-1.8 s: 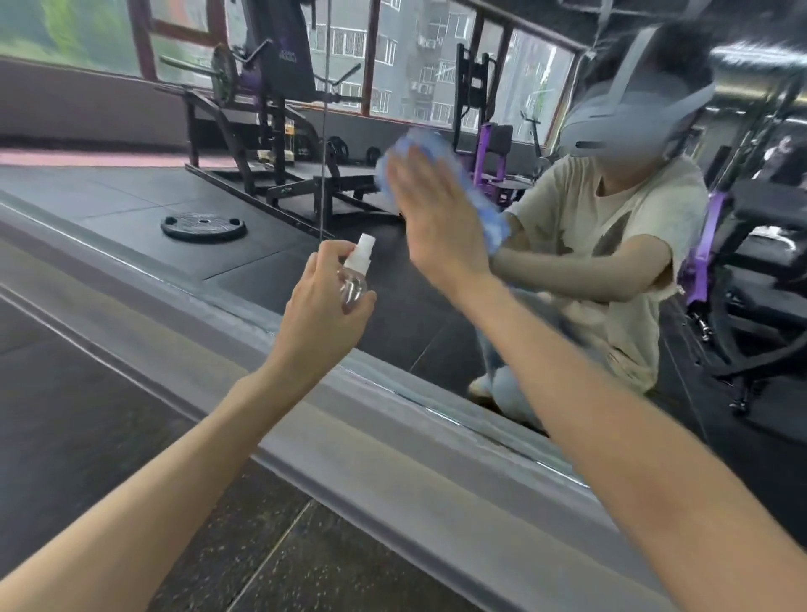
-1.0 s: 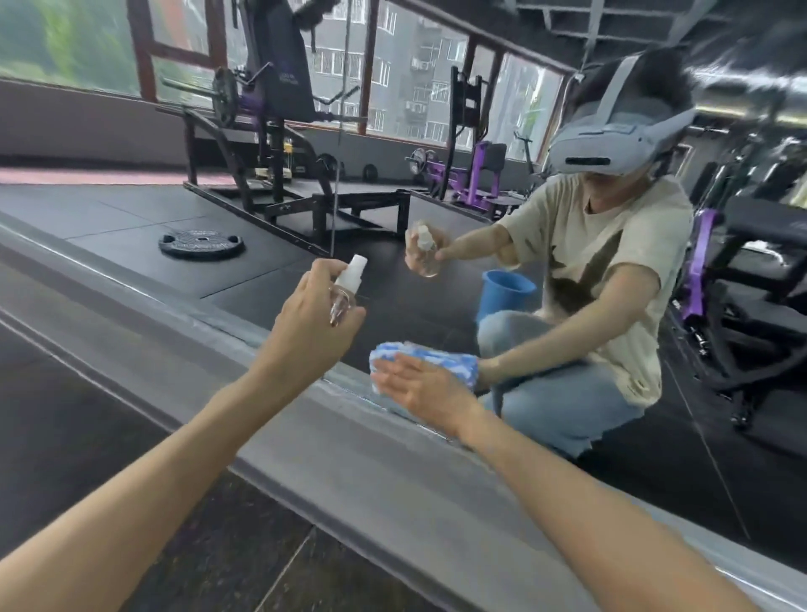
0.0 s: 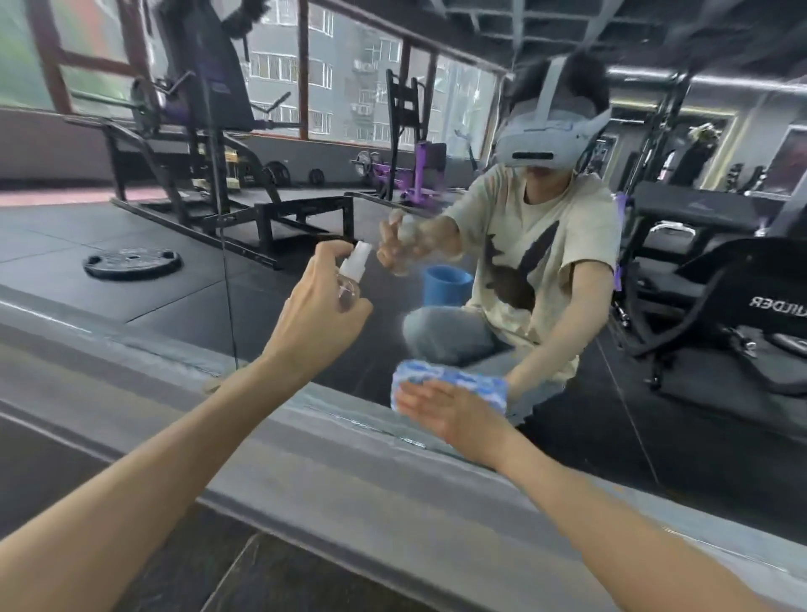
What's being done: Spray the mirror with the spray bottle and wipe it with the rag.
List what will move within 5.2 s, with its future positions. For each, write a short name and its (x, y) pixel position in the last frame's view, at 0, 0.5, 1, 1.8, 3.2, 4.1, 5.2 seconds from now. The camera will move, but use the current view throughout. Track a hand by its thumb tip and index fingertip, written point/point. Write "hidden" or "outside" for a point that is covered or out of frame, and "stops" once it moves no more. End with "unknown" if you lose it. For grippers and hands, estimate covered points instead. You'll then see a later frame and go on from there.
small clear spray bottle: (349, 280) (461, 135) outside outside outside outside outside
blue and white rag: (449, 387) (559, 137) outside outside outside outside outside
left hand: (357, 297)/(355, 248) (485, 137)/(466, 90) outside outside outside outside outside
right hand: (446, 420)/(417, 407) (541, 158)/(503, 113) outside outside outside outside outside

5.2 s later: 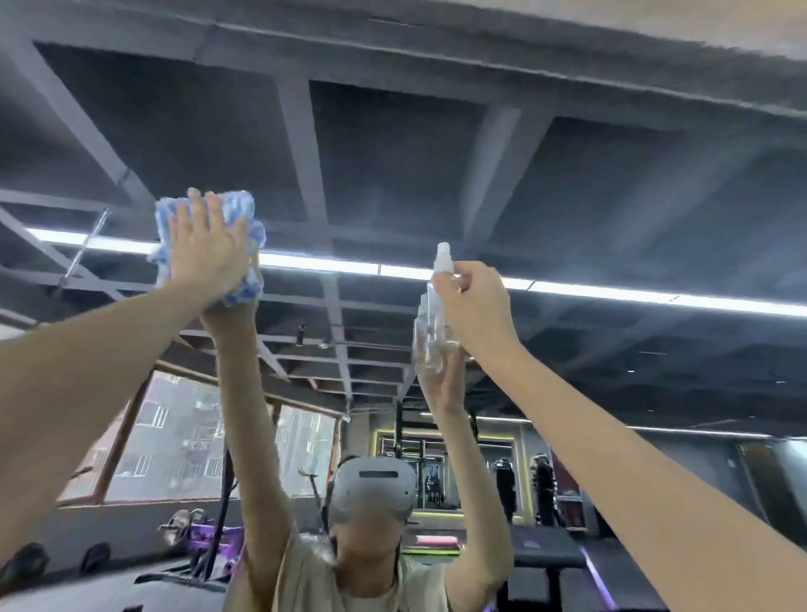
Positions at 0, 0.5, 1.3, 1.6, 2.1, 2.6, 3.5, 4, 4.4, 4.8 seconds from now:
small clear spray bottle: (443, 290) (489, 241) (556, 340) (544, 355) (471, 367) (475, 406) (636, 496) (801, 456) outside outside
blue and white rag: (209, 246) (363, 229) (296, 225) (433, 309) (368, 317) (258, 318) (354, 339) (589, 373) (534, 336) (709, 380)
left hand: (237, 225)/(213, 210) (397, 235)/(405, 222) (327, 207)/(307, 198) (470, 327)/(466, 294) (410, 332)/(415, 288) (294, 304)/(278, 264) (393, 319)/(353, 280) (634, 366)/(595, 323) (562, 310)/(517, 283) (775, 395)/(729, 348)
right hand: (444, 264)/(444, 270) (491, 208)/(497, 219) (551, 313)/(548, 326) (536, 322)/(531, 340) (461, 346)/(476, 335) (466, 382)/(478, 368) (625, 463)/(631, 455) (789, 428)/(782, 417) outside outside

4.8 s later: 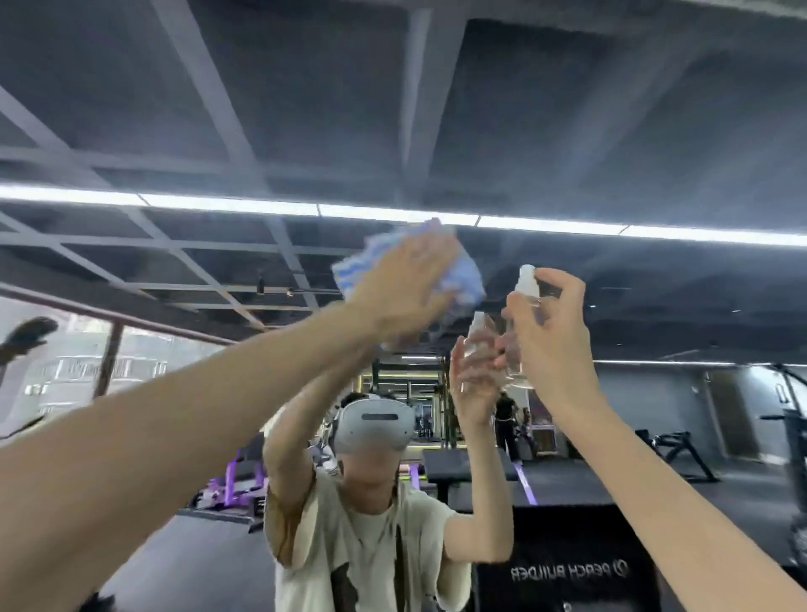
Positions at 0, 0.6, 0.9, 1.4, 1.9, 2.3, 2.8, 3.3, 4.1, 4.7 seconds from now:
small clear spray bottle: (525, 321) (523, 357) (530, 381) (503, 381) (514, 372) (521, 339) (573, 325) (649, 318) (657, 295) (609, 324)
blue and white rag: (409, 273) (361, 321) (307, 274) (309, 280) (307, 281) (306, 281) (449, 298) (385, 225) (543, 286) (531, 269)
left hand: (451, 281)/(444, 241) (408, 346)/(408, 290) (351, 269)/(318, 223) (355, 276)/(321, 226) (357, 281)/(325, 228) (352, 277)/(329, 228) (503, 317)/(489, 265) (425, 217)/(404, 185) (582, 310)/(588, 266) (596, 292)/(581, 233)
right hand: (515, 294)/(531, 271) (491, 328)/(508, 283) (498, 363)/(496, 303) (468, 367)/(484, 293) (491, 351)/(498, 296) (497, 331)/(503, 273) (550, 319)/(562, 264) (622, 305)/(633, 257) (632, 281)/(648, 243) (582, 312)/(597, 271)

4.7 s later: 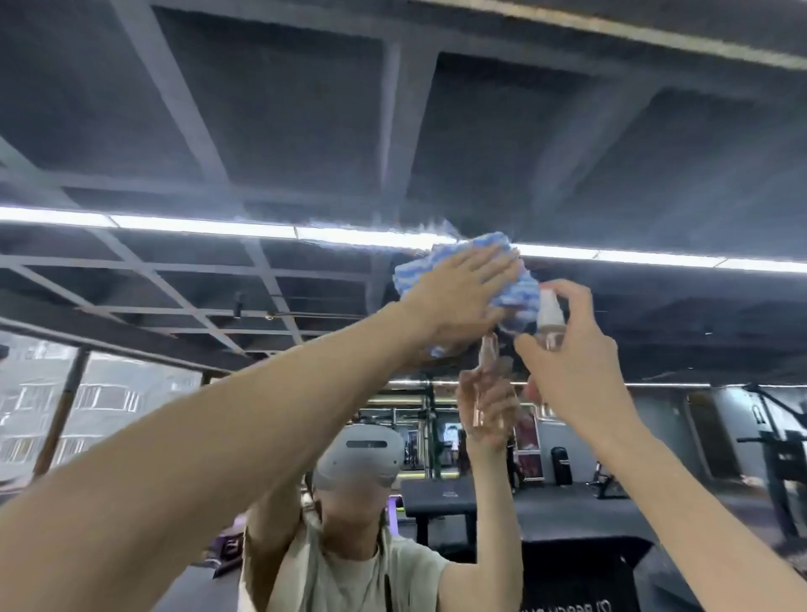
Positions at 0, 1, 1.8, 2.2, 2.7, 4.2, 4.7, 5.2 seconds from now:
small clear spray bottle: (550, 348) (550, 456) (485, 489) (419, 488) (483, 401) (541, 462) (581, 576) outside
blue and white rag: (467, 288) (425, 392) (339, 454) (237, 440) (247, 251) (365, 293) (305, 346) (381, 350)
left hand: (529, 313)/(521, 249) (464, 420)/(474, 362) (374, 491)/(390, 420) (280, 457)/(276, 388) (289, 229)/(226, 197) (403, 299)/(385, 254) (355, 349)/(338, 294) (426, 359)/(416, 303)
right hand: (521, 335)/(535, 289) (514, 430)/(538, 386) (449, 452)/(470, 407) (391, 458)/(410, 412) (453, 377)/(471, 330) (504, 436)/(522, 387) (545, 548)/(558, 476) outside/(617, 560)

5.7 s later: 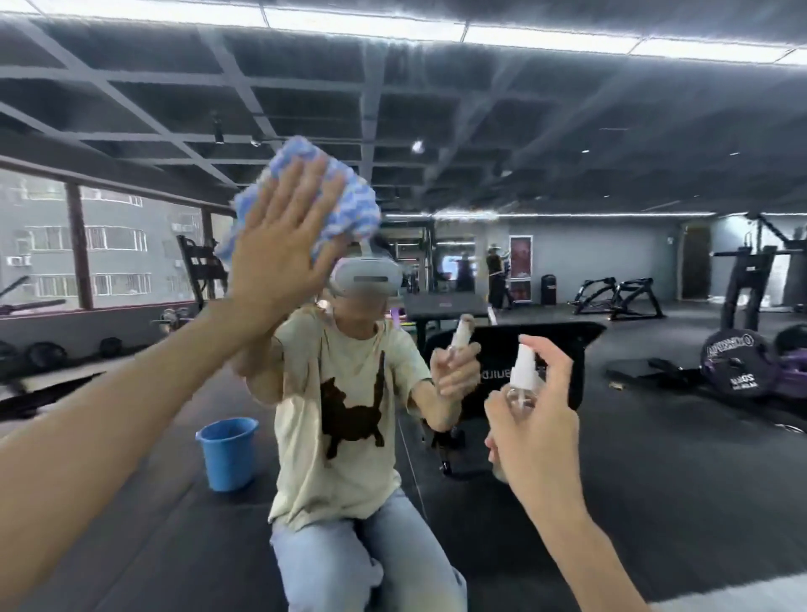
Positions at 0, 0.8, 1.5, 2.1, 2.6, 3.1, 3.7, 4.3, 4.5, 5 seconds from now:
small clear spray bottle: (517, 408) (516, 446) (579, 372) (570, 323) (559, 282) (562, 209) (539, 115) (441, 47) (460, 48) (339, 48)
blue and white rag: (300, 208) (401, 420) (389, 86) (401, 70) (399, 65) (389, 36) outside outside outside outside
left hand: (344, 228)/(335, 172) (416, 451)/(454, 415) (425, 94)/(417, 28) (443, 86)/(437, 29) (438, 79)/(440, 19) (425, 46)/outside outside outside outside outside
right hand: (494, 395)/(510, 343) (490, 433)/(508, 391) (551, 362)/(576, 315) (542, 317)/(567, 262) (532, 272)/(554, 220) (544, 200)/(564, 139) (518, 107)/(542, 43) (418, 28)/outside (436, 25)/outside (314, 31)/outside

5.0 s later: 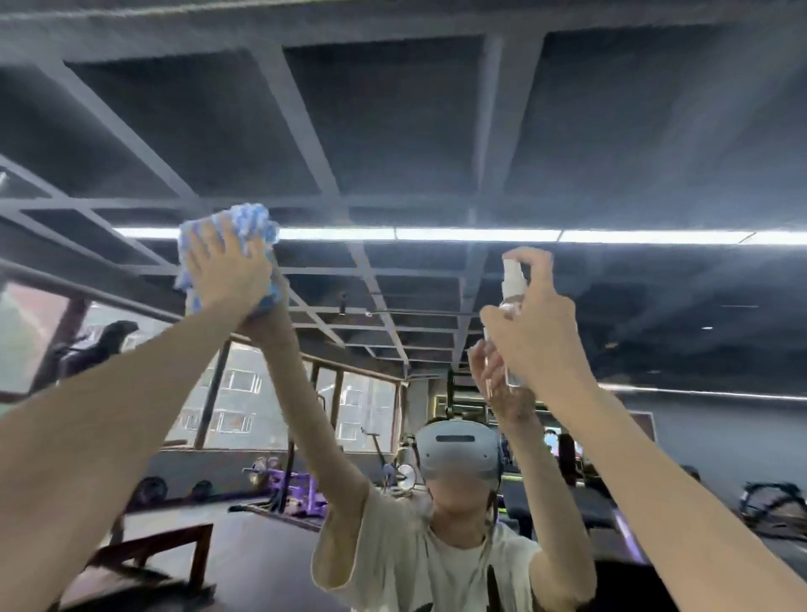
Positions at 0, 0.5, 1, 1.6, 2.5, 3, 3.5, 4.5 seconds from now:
small clear spray bottle: (513, 315) (628, 416) (800, 514) outside outside outside outside outside
blue and white rag: (228, 257) (412, 314) (598, 442) (618, 470) (606, 420) (291, 521) outside outside
left hand: (248, 239)/(216, 222) (440, 320)/(430, 275) (625, 490)/(629, 441) (642, 529)/(651, 474) (633, 423)/(602, 363) (310, 516)/(288, 456) outside outside
right hand: (490, 302)/(509, 254) (591, 383)/(618, 341) (747, 477)/(768, 416) (768, 510)/(779, 442) (795, 557)/outside (518, 600)/(542, 538) outside outside

